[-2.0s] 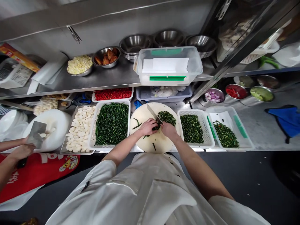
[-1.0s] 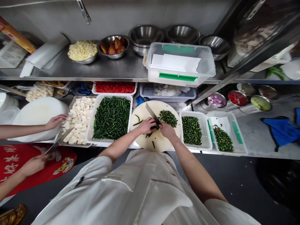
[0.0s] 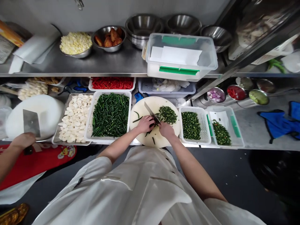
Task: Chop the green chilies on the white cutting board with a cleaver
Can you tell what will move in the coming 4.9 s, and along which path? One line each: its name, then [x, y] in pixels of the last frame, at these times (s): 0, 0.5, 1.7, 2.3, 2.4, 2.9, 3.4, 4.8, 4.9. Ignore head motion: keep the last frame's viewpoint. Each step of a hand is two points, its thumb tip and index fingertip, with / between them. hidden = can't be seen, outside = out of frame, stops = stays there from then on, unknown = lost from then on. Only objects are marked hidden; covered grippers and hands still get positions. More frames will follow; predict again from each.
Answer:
steel cleaver with black handle: [152, 114] [152, 113] [160, 115] [157, 111] [154, 112] [157, 116] [161, 116] [162, 113] [162, 113]
left hand: [154, 126]/[155, 124] [153, 124]/[154, 122] [152, 115]/[152, 113] [152, 116]/[153, 115] [152, 117]/[153, 116] [153, 128]/[149, 116] [158, 126]/[156, 115] [160, 124]/[161, 121] [161, 123]/[161, 122]
right hand: [160, 125]/[161, 125] [158, 123]/[159, 124] [166, 124]/[165, 125] [164, 120]/[163, 121] [162, 119]/[161, 120] [165, 124]/[165, 125] [168, 126]/[168, 126] [169, 124]/[169, 124] [169, 124]/[169, 124]

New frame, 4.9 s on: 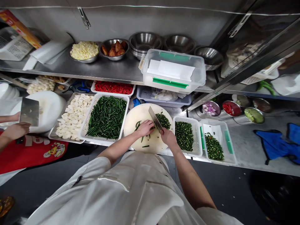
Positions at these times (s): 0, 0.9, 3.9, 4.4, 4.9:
steel cleaver with black handle: [156, 120] [150, 116] hidden hidden [154, 119]
bunch of whole green chilies: [150, 130] [149, 127] hidden [135, 135] [146, 128]
right hand: [162, 131]/[162, 132] [155, 126]/[156, 127] unknown

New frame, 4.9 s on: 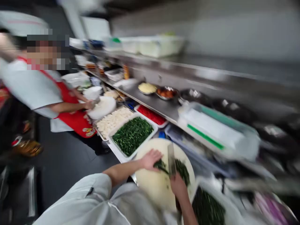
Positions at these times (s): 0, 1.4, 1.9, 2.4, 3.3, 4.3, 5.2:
steel cleaver with black handle: [172, 162] [173, 165] [172, 164] [166, 156] [164, 155] [162, 155] [161, 155]
bunch of whole green chilies: [160, 165] [163, 166] [161, 167] [161, 164] [159, 162] [153, 162] [154, 160]
left hand: [158, 177]/[161, 159] [162, 170]/[164, 166] [160, 175]/[162, 173] [161, 171]/[164, 170] [159, 172]/[162, 171] [156, 170]/[159, 168] [153, 166]/[158, 160]
right hand: [168, 175]/[166, 173] [173, 180]/[172, 177] [173, 179]/[172, 176] [170, 171]/[170, 171] [166, 171]/[167, 172] [162, 168]/[162, 169] [162, 168]/[162, 170]

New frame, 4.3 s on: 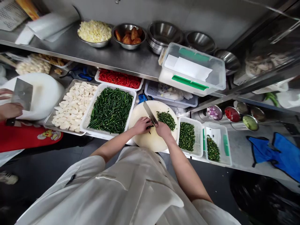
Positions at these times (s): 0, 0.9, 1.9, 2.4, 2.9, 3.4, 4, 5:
steel cleaver with black handle: [151, 114] [150, 115] [159, 115] [155, 115] [154, 114] [152, 116] [150, 117] [148, 120]
left hand: [151, 128]/[153, 125] [148, 127]/[149, 120] [156, 129]/[156, 124] [155, 131]/[155, 128] [154, 131]/[155, 128] [152, 131]/[153, 129] [150, 134]/[152, 131] [147, 134]/[148, 132]
right hand: [155, 124]/[155, 124] [155, 124]/[154, 125] [164, 125]/[163, 125] [161, 127]/[161, 127] [159, 127]/[159, 127] [156, 127]/[157, 127] [155, 129]/[155, 130] [152, 131]/[152, 132]

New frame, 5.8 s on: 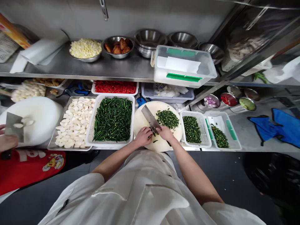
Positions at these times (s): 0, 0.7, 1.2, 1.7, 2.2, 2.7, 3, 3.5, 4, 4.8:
steel cleaver with black handle: [151, 119] [155, 122] [154, 123] [150, 121] [150, 120] [154, 122] [148, 123] [146, 123] [144, 127] [145, 132]
bunch of whole green chilies: [152, 133] [154, 134] [154, 132] [153, 132] [153, 132] [153, 131] [152, 133] [151, 133] [147, 136] hidden
left hand: [151, 137]/[154, 134] [155, 139]/[155, 135] [155, 136]/[155, 134] [154, 137]/[154, 136] [152, 137]/[153, 136] [153, 138]/[154, 136] [152, 138]/[153, 137] [150, 139]/[151, 138] [147, 140]/[149, 139] [144, 139]/[147, 139]
right hand: [157, 128]/[157, 130] [161, 132]/[161, 133] [162, 135]/[162, 136] [158, 133]/[158, 134] [157, 131]/[157, 132] [161, 134]/[161, 136] [157, 135]/[157, 136] [154, 135]/[155, 137] [152, 137]/[153, 139] [154, 142]/[153, 143]

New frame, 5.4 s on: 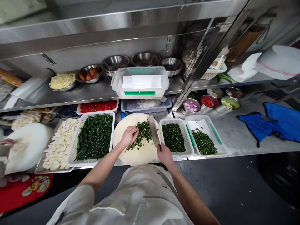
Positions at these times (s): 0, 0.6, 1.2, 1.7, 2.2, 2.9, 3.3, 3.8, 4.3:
steel cleaver with black handle: [155, 132] [160, 137] [154, 148] [189, 144] [165, 133] [144, 136] [149, 137] [159, 138] [151, 137]
pile of chopped green chilies: [143, 131] [149, 133] [143, 132] [138, 137] [138, 135] [136, 137] [135, 139] [140, 139] [144, 135]
left hand: [137, 133]/[139, 131] [156, 138]/[154, 127] [150, 131]/[148, 127] [180, 130]/[182, 128] [146, 152]/[141, 142] [141, 140]/[133, 126] [138, 148]/[134, 131] [150, 153]/[143, 136] [149, 136]/[144, 128]
right hand: [158, 145]/[156, 146] [164, 148]/[162, 149] [152, 153]/[154, 156] [191, 152]/[192, 158] [167, 140]/[168, 144] [150, 146]/[150, 144] [153, 145]/[154, 143] [165, 149]/[170, 152] [153, 148]/[156, 149]

